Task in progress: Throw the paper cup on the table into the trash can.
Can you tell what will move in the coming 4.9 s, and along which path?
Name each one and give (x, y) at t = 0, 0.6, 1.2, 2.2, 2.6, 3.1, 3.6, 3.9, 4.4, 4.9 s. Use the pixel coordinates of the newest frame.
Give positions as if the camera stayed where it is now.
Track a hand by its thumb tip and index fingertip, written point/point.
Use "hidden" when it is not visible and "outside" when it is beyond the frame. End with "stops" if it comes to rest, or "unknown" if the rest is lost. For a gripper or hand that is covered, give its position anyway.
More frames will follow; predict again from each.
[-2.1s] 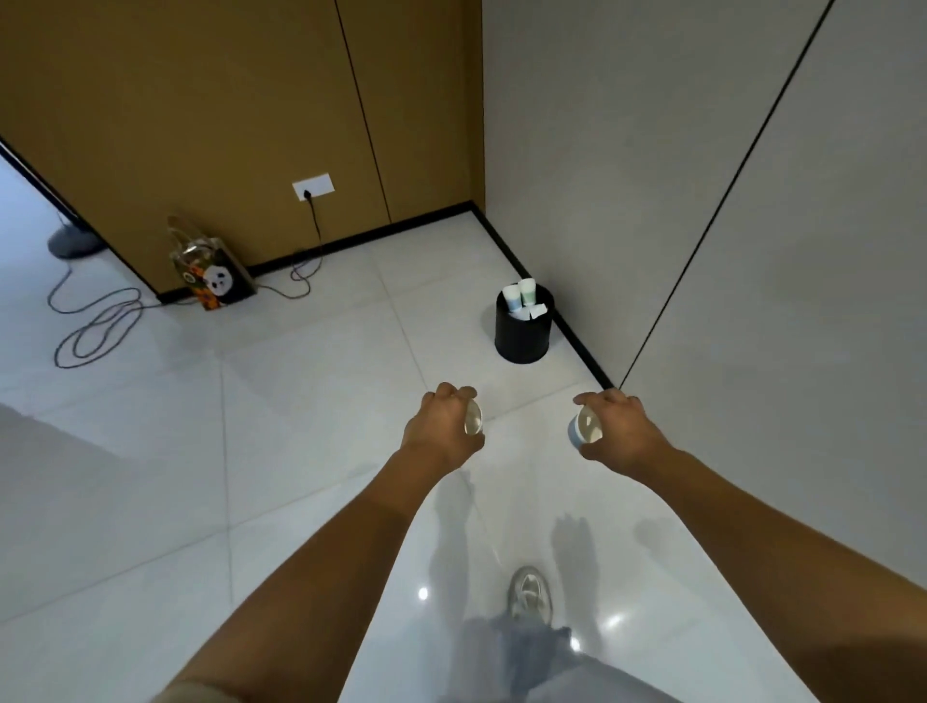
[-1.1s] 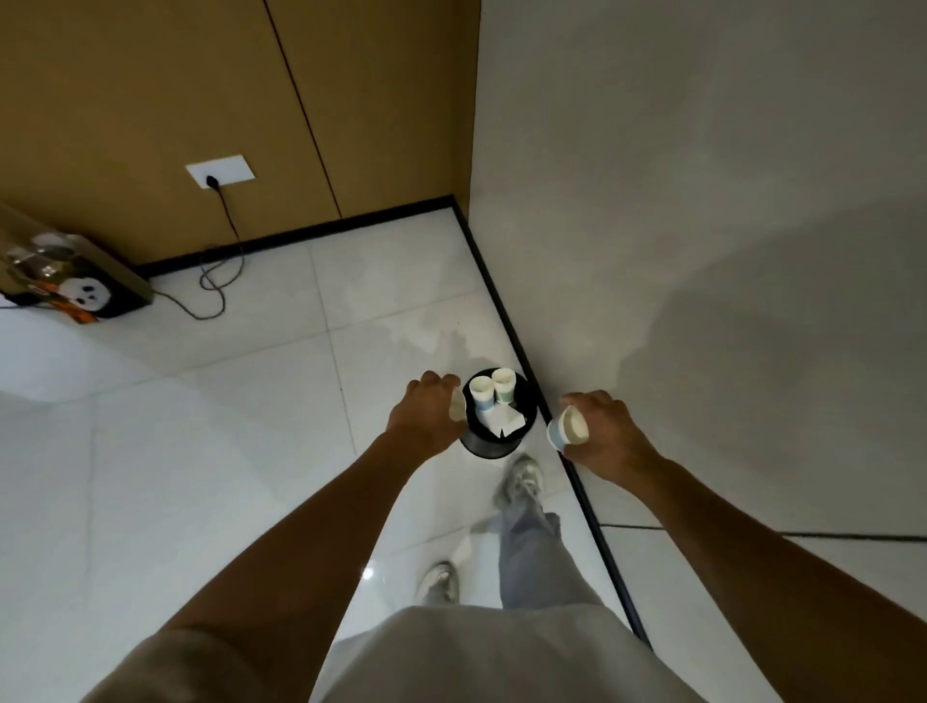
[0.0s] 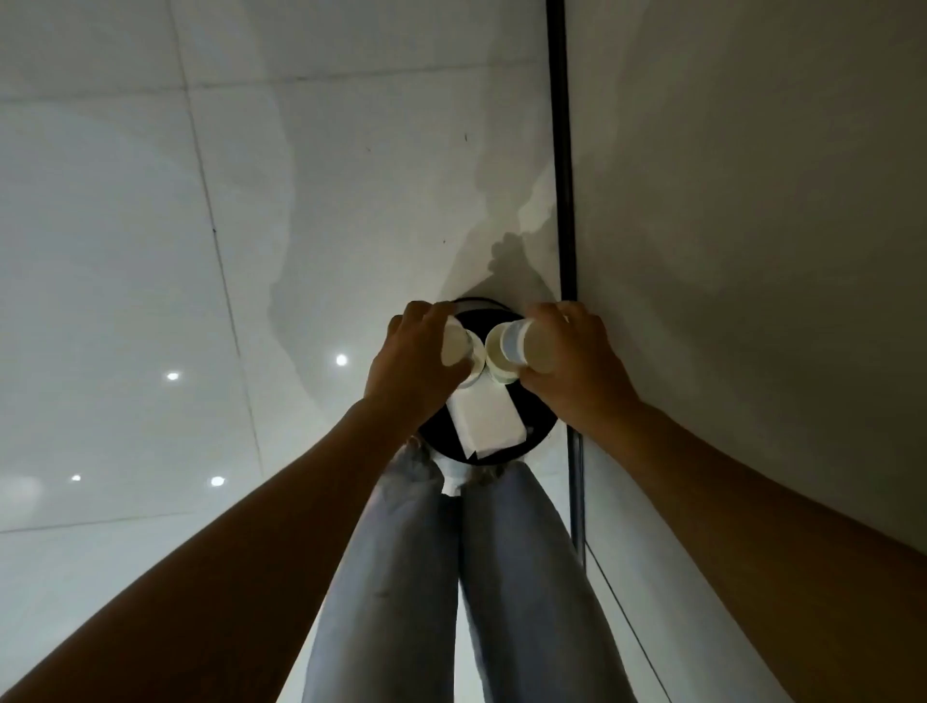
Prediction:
white and blue paper cup: (456, 344) (469, 357) hidden hidden hidden hidden hidden hidden hidden hidden
left hand: (474, 358)/(452, 301) (478, 385)/(455, 321) outside unknown
right hand: (519, 369)/(529, 307) (509, 381)/(496, 315) outside unknown

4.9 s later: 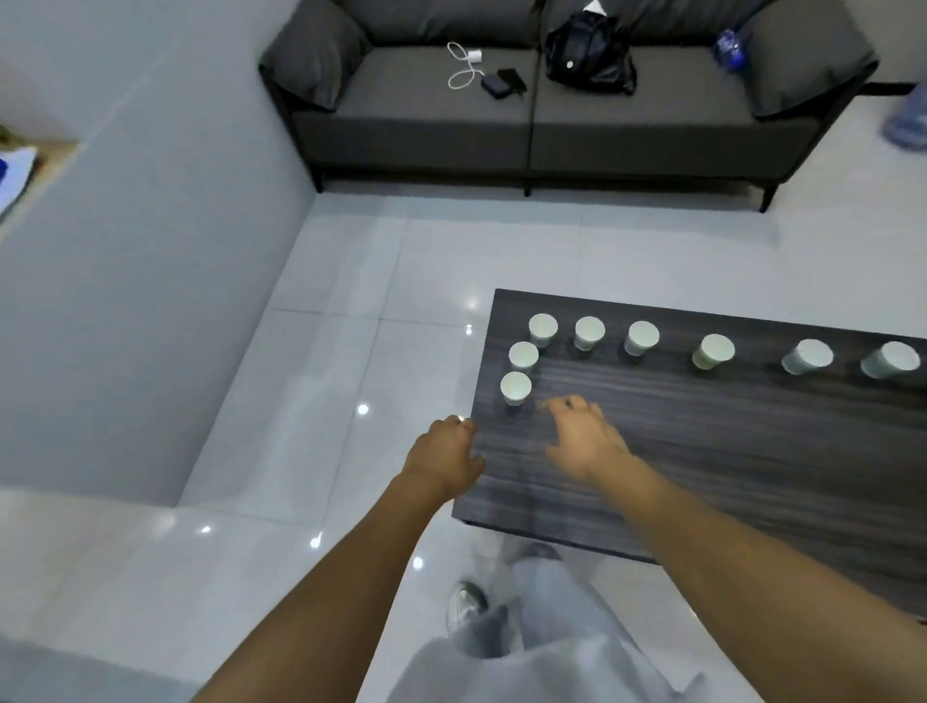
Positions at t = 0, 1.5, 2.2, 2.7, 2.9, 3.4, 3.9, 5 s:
white paper cup: (516, 388) (529, 394) (509, 410) (573, 451) (690, 509) outside outside hidden
white and blue paper cup: (523, 358) (518, 361) (545, 386) (655, 489) (793, 622) outside hidden hidden
left hand: (484, 447)/(473, 421) (534, 382)/(515, 363) (512, 402)/(510, 375) (568, 462)/(589, 430) (692, 538)/(723, 506) outside unknown
right hand: (551, 441)/(545, 400) (524, 364)/(505, 349) (547, 391)/(535, 362) (638, 494)/(672, 451) (778, 629)/(831, 606) outside unknown

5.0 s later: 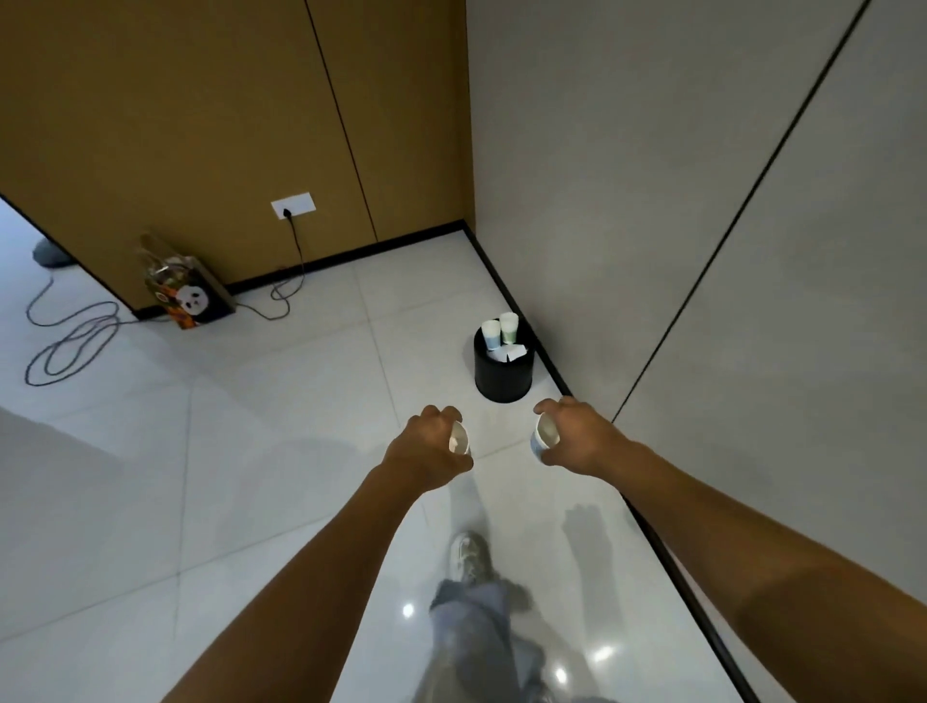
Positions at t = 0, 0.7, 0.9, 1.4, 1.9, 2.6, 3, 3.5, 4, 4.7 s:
white paper cup: (458, 439) (467, 291) (477, 283) (479, 298) (497, 341) (502, 359) (502, 359) (502, 359) hidden hidden
white and blue paper cup: (545, 435) (528, 265) (527, 246) (519, 260) (508, 310) (514, 336) (514, 336) (514, 336) hidden hidden
left hand: (472, 456)/(458, 418) (476, 250)/(466, 240) (486, 232)/(475, 225) (487, 243)/(476, 238) (495, 299)/(488, 291) (496, 317)/(489, 308) (472, 284)/(463, 280) (438, 250)/(420, 250) (369, 386)/(338, 399) outside
right hand: (540, 455)/(537, 406) (523, 258)/(522, 240) (527, 236)/(522, 221) (516, 247)/(515, 235) (504, 300)/(505, 289) (509, 323)/(505, 308) (502, 283)/(494, 272) (449, 243)/(428, 234) (369, 370)/(326, 372) outside

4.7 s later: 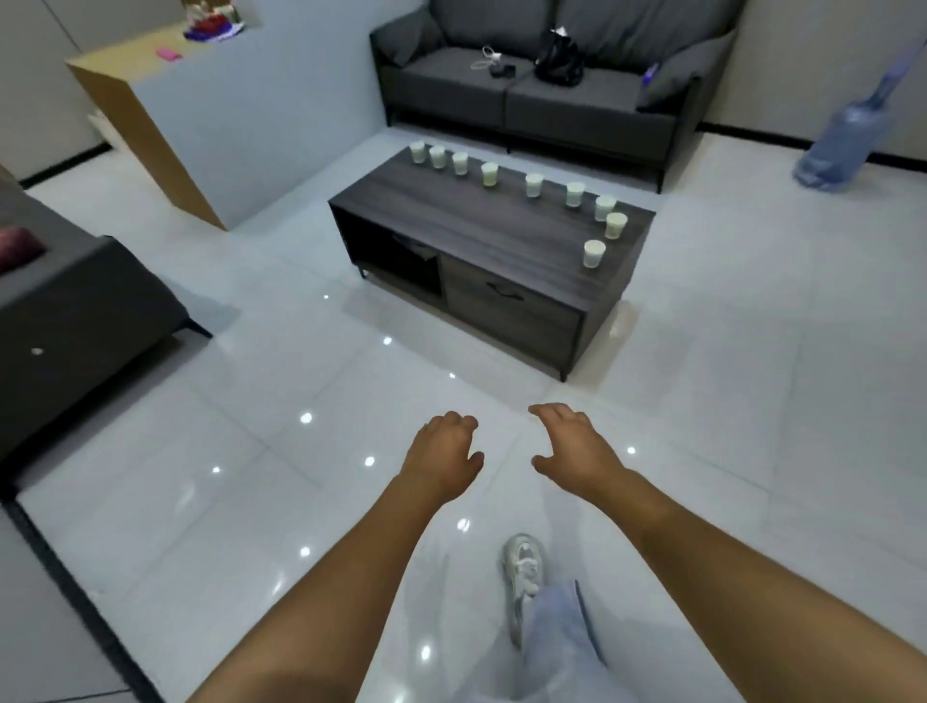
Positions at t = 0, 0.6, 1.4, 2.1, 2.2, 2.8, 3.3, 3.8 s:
left hand: (480, 448)/(472, 419) (381, 254)/(374, 246) (275, 144)/(272, 142) (271, 85)/(274, 84) (272, 78)/(276, 77) (318, 53)/(324, 54) (370, 42)/(378, 45) (409, 38)/(419, 43)
right hand: (536, 454)/(531, 402) (423, 262)/(413, 235) (305, 147)/(303, 132) (294, 93)/(299, 84) (291, 88)/(300, 79) (331, 72)/(343, 67) (375, 58)/(390, 56) (399, 55)/(415, 57)

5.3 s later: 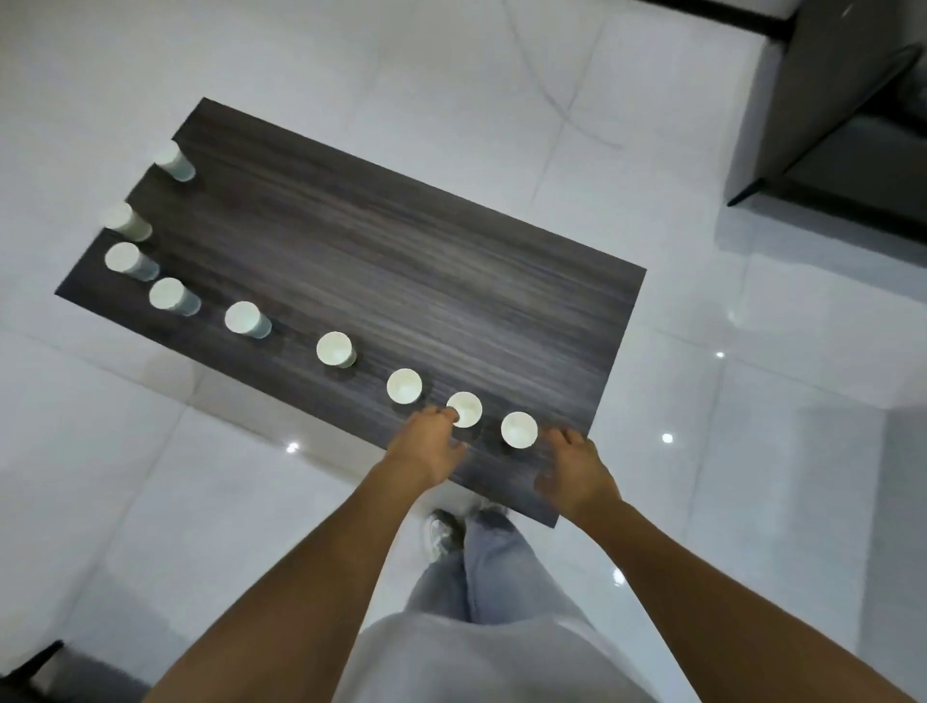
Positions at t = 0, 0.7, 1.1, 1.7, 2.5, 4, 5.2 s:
white paper cup: (519, 431) (519, 431) (506, 432) (374, 406) outside outside outside
white and blue paper cup: (463, 410) (463, 410) (459, 414) (327, 433) outside outside outside
left hand: (463, 441)/(455, 417) (477, 429)/(491, 390) (459, 434)/(475, 405) (337, 442)/(318, 402) outside outside outside
right hand: (540, 474)/(543, 430) (500, 440)/(510, 404) (498, 442)/(503, 411) (377, 421)/(358, 380) outside outside outside

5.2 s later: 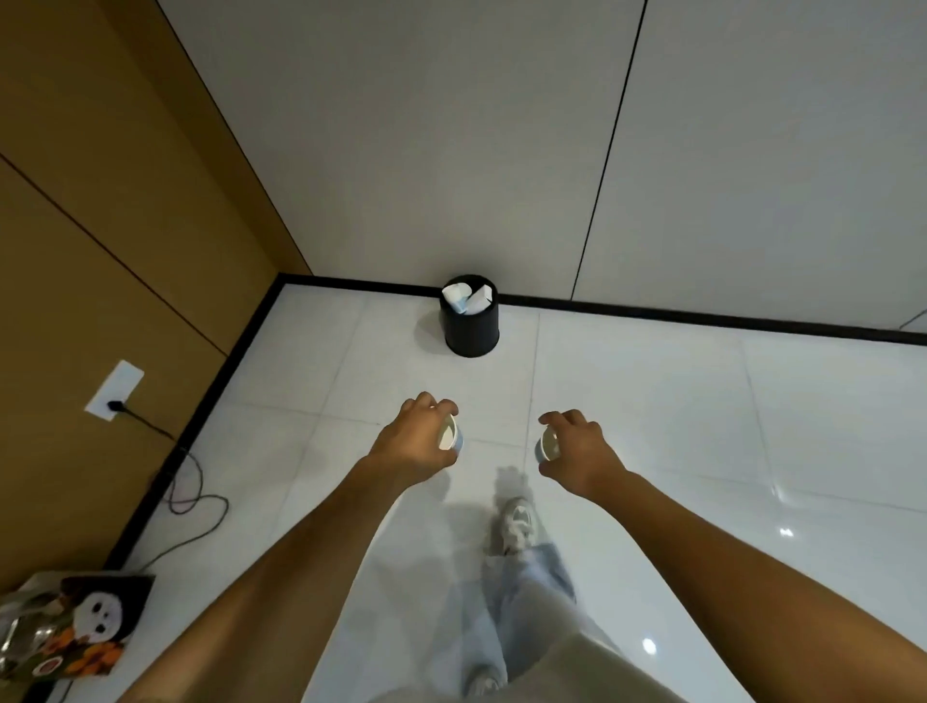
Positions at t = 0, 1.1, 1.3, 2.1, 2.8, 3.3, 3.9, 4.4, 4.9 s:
white paper cup: (547, 445) (464, 184) (463, 184) (468, 271) (465, 293) (467, 286) (467, 286) (467, 286) hidden
white and blue paper cup: (450, 433) (418, 200) (415, 207) (453, 277) (462, 302) (460, 303) (460, 303) (460, 303) hidden
left hand: (455, 446)/(454, 405) (420, 180)/(411, 172) (420, 186)/(407, 180) (455, 262)/(441, 259) (466, 288)/(451, 284) (467, 280)/(450, 279) (464, 246)/(447, 251) (496, 259)/(479, 274) (771, 380)/(773, 414)
right hand: (543, 463)/(542, 416) (460, 186)/(459, 172) (461, 185)/(455, 176) (468, 273)/(460, 264) (467, 299)/(452, 282) (476, 280)/(458, 265) (478, 240)/(462, 233) (483, 245)/(457, 251) (703, 377)/(685, 410)

